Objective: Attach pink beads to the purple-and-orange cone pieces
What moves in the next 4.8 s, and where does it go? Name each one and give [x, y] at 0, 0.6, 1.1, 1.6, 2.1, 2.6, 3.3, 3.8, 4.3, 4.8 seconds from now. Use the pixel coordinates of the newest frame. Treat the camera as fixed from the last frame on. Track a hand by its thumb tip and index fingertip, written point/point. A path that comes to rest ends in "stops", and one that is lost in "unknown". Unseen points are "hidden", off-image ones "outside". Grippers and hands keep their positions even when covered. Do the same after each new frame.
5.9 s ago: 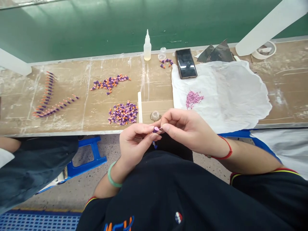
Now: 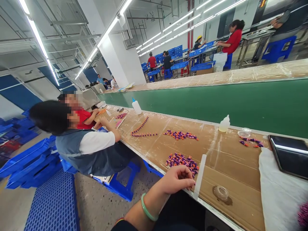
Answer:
purple-and-orange cone piece: hidden hidden hidden [206, 194] hidden hidden hidden [220, 197] [214, 199] [215, 187]
left hand: [200, 186]/[190, 182] [203, 188]/[191, 183] [207, 187]/[196, 186] [209, 190]/[200, 188] outside outside [288, 227]/[274, 225] [226, 200]/[217, 196] [220, 203]/[214, 200] [218, 191]/[213, 188]

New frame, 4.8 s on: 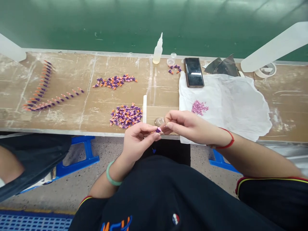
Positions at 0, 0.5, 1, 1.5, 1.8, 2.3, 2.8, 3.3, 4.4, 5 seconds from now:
purple-and-orange cone piece: [158, 130] [171, 142] [175, 145] [173, 143] [178, 149] [141, 126] hidden hidden [88, 86] [88, 86]
small pink bead: hidden [174, 140] [176, 142] [175, 142] [180, 147] hidden hidden hidden hidden hidden
left hand: [161, 134]/[156, 131] [171, 146]/[169, 143] [176, 147]/[174, 145] [176, 148]/[173, 145] [172, 147]/[182, 155] [143, 125]/[143, 128] [109, 90]/[111, 88] [110, 88]/[108, 88] [166, 132]/[168, 135] [191, 131]/[189, 137]
right hand: [165, 124]/[170, 129] [176, 140]/[180, 145] [181, 143]/[187, 151] [181, 142]/[178, 147] [193, 145]/[192, 155] [197, 124]/[199, 128] [204, 122]/[204, 123] [221, 120]/[220, 121] [199, 118]/[197, 121] [196, 130]/[196, 135]

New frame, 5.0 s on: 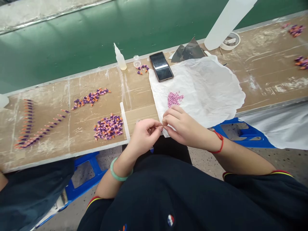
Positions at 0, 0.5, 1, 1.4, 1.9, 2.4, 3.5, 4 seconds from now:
left hand: [161, 128]/[162, 132] [158, 127]/[158, 133] [155, 127]/[155, 132] [136, 133]/[134, 134] [137, 135]/[137, 135] [135, 135]/[134, 135] [135, 141]/[132, 138] [133, 139]/[132, 135]
right hand: [165, 125]/[166, 130] [164, 127]/[167, 131] [160, 126]/[163, 130] [146, 122]/[149, 127] [142, 121]/[145, 123] [140, 120]/[144, 124] [138, 136]/[143, 139] [139, 133]/[143, 136]

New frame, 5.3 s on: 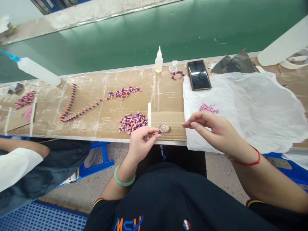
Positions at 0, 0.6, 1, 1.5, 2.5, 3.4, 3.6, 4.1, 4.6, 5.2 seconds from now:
purple-and-orange cone piece: [160, 132] [114, 97] hidden hidden hidden hidden hidden hidden hidden hidden
purple-and-orange cone piece: hidden hidden hidden [165, 137] hidden [188, 146] [186, 144] hidden hidden [183, 144]
left hand: [160, 135]/[160, 134] [115, 99]/[116, 98] [119, 96]/[115, 96] [165, 137]/[161, 136] [202, 143]/[200, 131] [196, 142]/[187, 144] [193, 139]/[184, 143] [182, 138]/[180, 146] [181, 138]/[178, 143] [190, 139]/[178, 144]
right hand: [190, 125]/[190, 126] [202, 120]/[201, 122] [219, 120]/[216, 122] [207, 124]/[206, 126] [201, 131]/[203, 137] [192, 140]/[191, 144] [189, 138]/[190, 142] [185, 138]/[186, 141] [187, 139]/[189, 145] [188, 140]/[189, 147]

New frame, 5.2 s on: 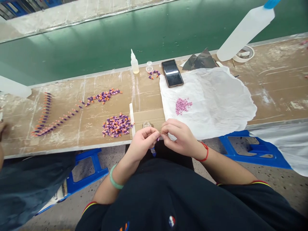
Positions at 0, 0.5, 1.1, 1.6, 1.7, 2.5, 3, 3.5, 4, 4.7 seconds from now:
purple-and-orange cone piece: [159, 137] hidden hidden [140, 132] [140, 133] [136, 133] [138, 138] [140, 139] [139, 137] [122, 132]
left hand: [163, 132]/[156, 139] [159, 131]/[154, 138] [155, 135]/[157, 141] [141, 133]/[140, 134] [141, 135]/[139, 135] [137, 135]/[136, 134] [140, 142]/[137, 139] [143, 143]/[140, 141] [142, 141]/[139, 139] [121, 131]/[120, 130]
right hand: [163, 133]/[164, 139] [163, 132]/[161, 137] [159, 137]/[161, 138] [154, 124]/[156, 128] [151, 123]/[154, 126] [145, 125]/[149, 127] [143, 137]/[146, 139] [145, 139]/[149, 143] [145, 137]/[148, 143] [145, 120]/[152, 127]

